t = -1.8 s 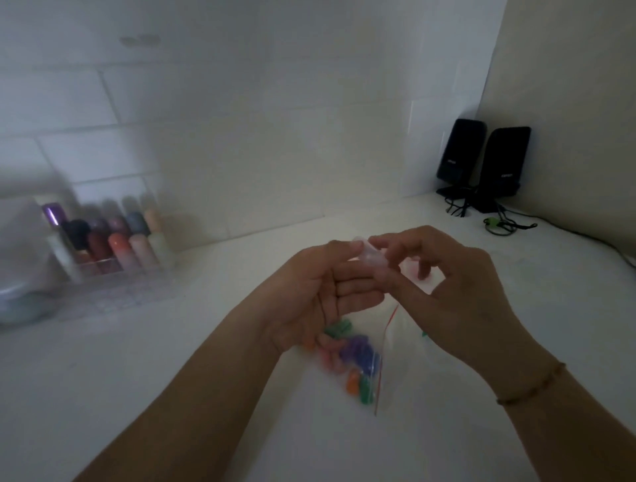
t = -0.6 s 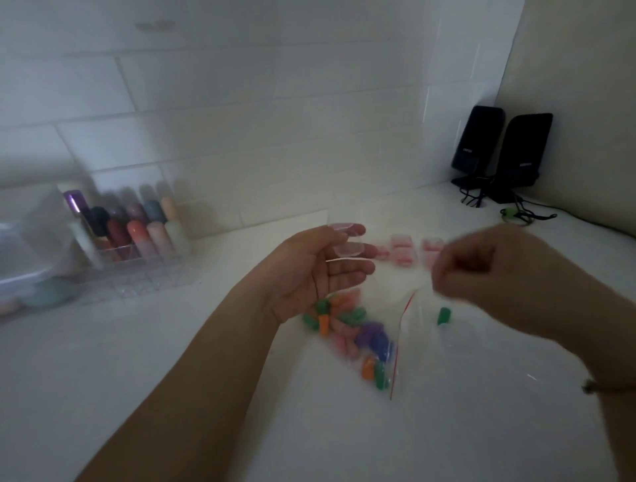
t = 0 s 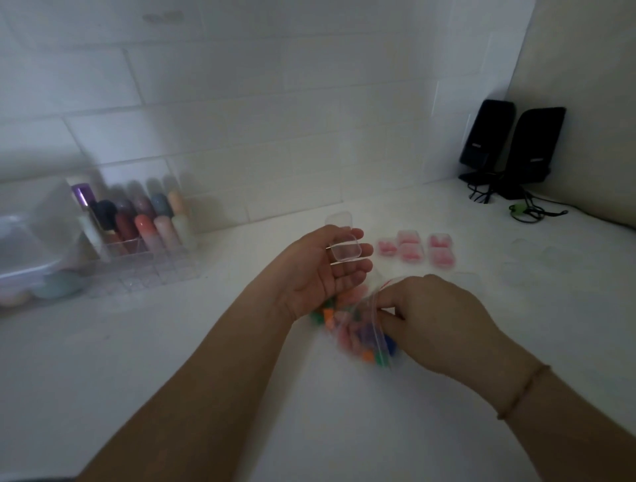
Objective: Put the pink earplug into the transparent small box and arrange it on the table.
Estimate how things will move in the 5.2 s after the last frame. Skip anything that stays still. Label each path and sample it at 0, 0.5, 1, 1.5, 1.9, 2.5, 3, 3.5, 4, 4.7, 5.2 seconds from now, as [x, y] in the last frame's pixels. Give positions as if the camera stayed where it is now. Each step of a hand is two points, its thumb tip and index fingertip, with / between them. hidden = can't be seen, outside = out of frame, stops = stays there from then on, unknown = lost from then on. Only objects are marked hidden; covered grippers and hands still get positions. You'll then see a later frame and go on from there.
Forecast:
small transparent box: [344, 244] [345, 244] [344, 240] [384, 251] [383, 243] [369, 243] [346, 242] [348, 242] [348, 238] [382, 250] [384, 252]
pink earplug: hidden hidden [407, 291] [407, 244] [392, 255] [369, 250] [344, 250] [346, 251] [346, 247] [377, 260] [378, 262]
pink earplug: hidden hidden hidden hidden hidden hidden hidden hidden [424, 277] [400, 245] [394, 257]
clear zip bag of colorful earplugs: [358, 328] [351, 330] [375, 329] [375, 329] [375, 329] [375, 329] [358, 326] [349, 325] [378, 334] stops
left hand: [353, 234]/[365, 239] [354, 230]/[365, 239] [338, 210]/[367, 236] [376, 219]/[410, 252] [379, 220]/[412, 250] [358, 209]/[393, 240] [335, 213]/[367, 240] [337, 212]/[369, 241] [337, 211]/[371, 239] [373, 223]/[405, 250] [366, 214]/[410, 248]
right hand: [365, 303]/[359, 310] [338, 310]/[375, 315] [402, 291]/[420, 299] [409, 246]/[401, 232] [381, 263]/[398, 256] [426, 219]/[433, 233] [354, 326]/[358, 322] [329, 326]/[343, 324] [410, 287]/[421, 283] [392, 255]/[397, 238] [385, 260]/[392, 248]

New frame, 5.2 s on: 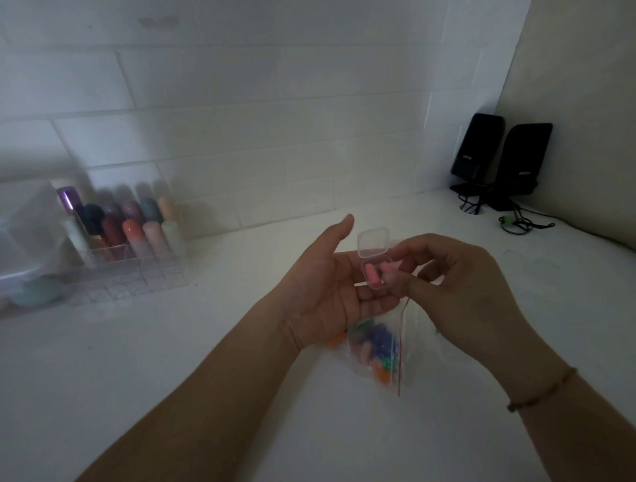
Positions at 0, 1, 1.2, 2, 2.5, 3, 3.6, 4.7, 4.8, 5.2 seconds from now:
small transparent box: [378, 264] [400, 269] [417, 265] [461, 268] stops
small transparent box: [459, 295] [459, 295] [459, 295] [459, 295] [465, 289] [394, 260] [387, 245] [388, 252] [401, 261] [380, 243]
pink earplug: [372, 273] [388, 272] [401, 268] [445, 270] hidden hidden hidden hidden hidden hidden
pink earplug: [388, 269] [410, 270] [432, 265] [475, 271] hidden hidden hidden hidden hidden hidden
left hand: [360, 225]/[403, 260] [404, 272]/[402, 241] [424, 288]/[418, 253] [467, 264]/[458, 250] [375, 248]/[384, 249] [397, 258]/[410, 258] [372, 233]/[414, 250] [372, 245]/[409, 264] [386, 256]/[405, 263] [366, 229]/[417, 254]
right hand: [379, 272]/[386, 260] [395, 259]/[394, 263] [411, 258]/[418, 246] [529, 241]/[532, 232] [451, 289]/[451, 264] [387, 275]/[389, 237] [413, 250]/[414, 250] [407, 260]/[406, 257] [399, 260]/[402, 230] [410, 248]/[403, 233]

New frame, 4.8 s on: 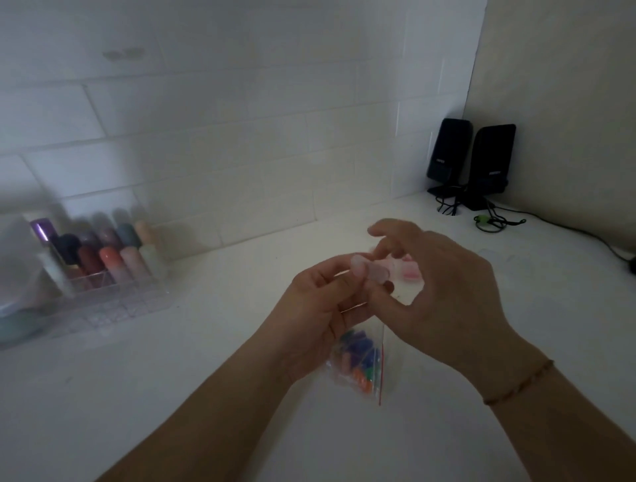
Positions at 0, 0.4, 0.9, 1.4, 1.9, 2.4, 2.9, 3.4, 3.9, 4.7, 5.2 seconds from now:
small transparent box: [370, 269] [347, 254] [356, 258] [379, 289] [266, 260] [293, 267] [297, 266] [307, 273] [297, 270] [337, 274] [288, 272]
pink earplug: hidden hidden hidden hidden [323, 313] [323, 313] [323, 313] [334, 307] [380, 303] [325, 298] [283, 283]
clear zip bag of colorful earplugs: [356, 360] [356, 360] [356, 360] [356, 360] [356, 360] [327, 334] [327, 333] [326, 335] [326, 350] stops
left hand: [356, 266]/[376, 270] [333, 241]/[384, 262] [347, 256]/[372, 244] [386, 307]/[407, 279] [275, 242]/[282, 242] [321, 295]/[306, 259] [323, 302]/[318, 257] [323, 306]/[329, 265] [313, 280]/[315, 264] [340, 248]/[353, 273] [296, 267]/[295, 252]
right hand: [366, 270]/[367, 240] [373, 257]/[368, 243] [376, 255]/[374, 255] [380, 249]/[378, 259] [393, 347]/[388, 350] [352, 330]/[339, 312] [352, 318]/[348, 318] [333, 322]/[331, 301] [378, 305]/[366, 302] [330, 309]/[333, 311] [390, 321]/[386, 323]

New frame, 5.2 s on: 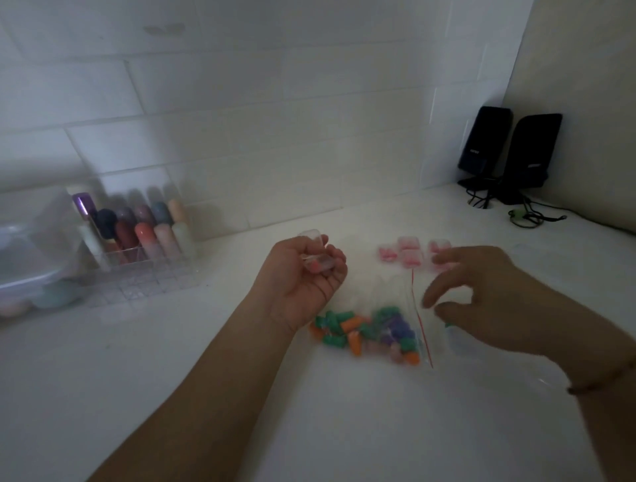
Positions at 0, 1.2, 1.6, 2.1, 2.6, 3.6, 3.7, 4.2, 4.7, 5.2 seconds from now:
small transparent box: [317, 256] [330, 257] [335, 253] [353, 257] [374, 255] [395, 258] [395, 261] [466, 224] [471, 246] [466, 247]
pink earplug: [315, 266] [327, 267] [331, 262] [357, 265] [368, 265] [394, 259] [394, 262] [471, 225] [469, 237] [467, 248]
pink earplug: hidden hidden hidden [414, 243] [382, 258] [401, 257] [401, 259] [479, 224] [478, 237] [476, 249]
clear zip bag of colorful earplugs: [368, 330] [385, 318] [344, 345] [371, 356] stops
left hand: [327, 252]/[326, 236] [333, 230]/[349, 236] [336, 223]/[356, 231] [353, 226]/[372, 236] [364, 221]/[392, 231] [409, 267]/[401, 227] [409, 275]/[402, 245] [481, 224]/[474, 212] [474, 241]/[482, 242] [408, 206]/[418, 207]
right hand: [423, 310]/[419, 312] [407, 295]/[404, 299] [361, 323]/[348, 330] [421, 228]/[417, 242] [398, 245]/[393, 250] [402, 245]/[395, 253] [401, 248]/[397, 252] outside outside [527, 282]/[527, 273]

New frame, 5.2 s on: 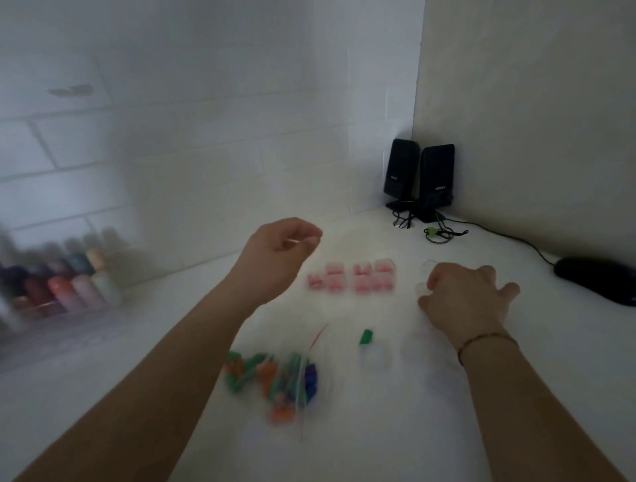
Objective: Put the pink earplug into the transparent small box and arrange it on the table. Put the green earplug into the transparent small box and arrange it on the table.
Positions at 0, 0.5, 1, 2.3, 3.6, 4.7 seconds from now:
small transparent box: [424, 293] [291, 293] [289, 287] [289, 283] [261, 287] [283, 303]
green earplug: hidden hidden hidden hidden [331, 337] [282, 313]
left hand: [313, 239]/[323, 238] [280, 274]/[315, 289] [288, 279]/[307, 277] [289, 284]/[307, 278] [248, 268]/[279, 273] [268, 281]/[299, 286]
right hand: [430, 295]/[431, 286] [300, 300]/[299, 288] [288, 287]/[296, 277] [301, 268]/[306, 272] [325, 344]/[325, 335] [294, 286]/[309, 285]

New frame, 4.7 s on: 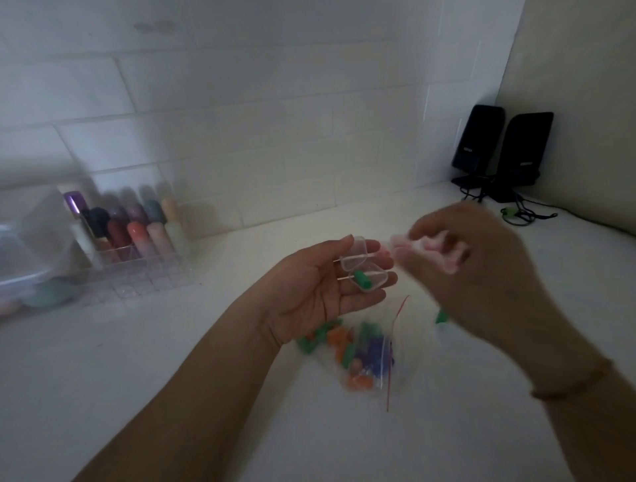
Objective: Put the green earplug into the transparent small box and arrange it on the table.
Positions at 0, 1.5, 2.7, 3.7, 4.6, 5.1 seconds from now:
small transparent box: [365, 269] [361, 274] [368, 288] [400, 278] [400, 278] hidden
small transparent box: hidden hidden hidden hidden [537, 291] [392, 260]
green earplug: [363, 280] [357, 285] [361, 287] [394, 278] [394, 278] hidden
green earplug: hidden [382, 260] [371, 287] [405, 279] [405, 279] hidden
left hand: [353, 244]/[379, 253] [356, 249]/[378, 255] [376, 295]/[376, 221] [364, 288]/[376, 276] [375, 282]/[384, 271] [379, 238]/[407, 256]
right hand: [393, 250]/[405, 251] [385, 268]/[383, 255] [360, 308]/[358, 270] [477, 277]/[467, 266] [522, 299]/[517, 270] [398, 278]/[384, 233]

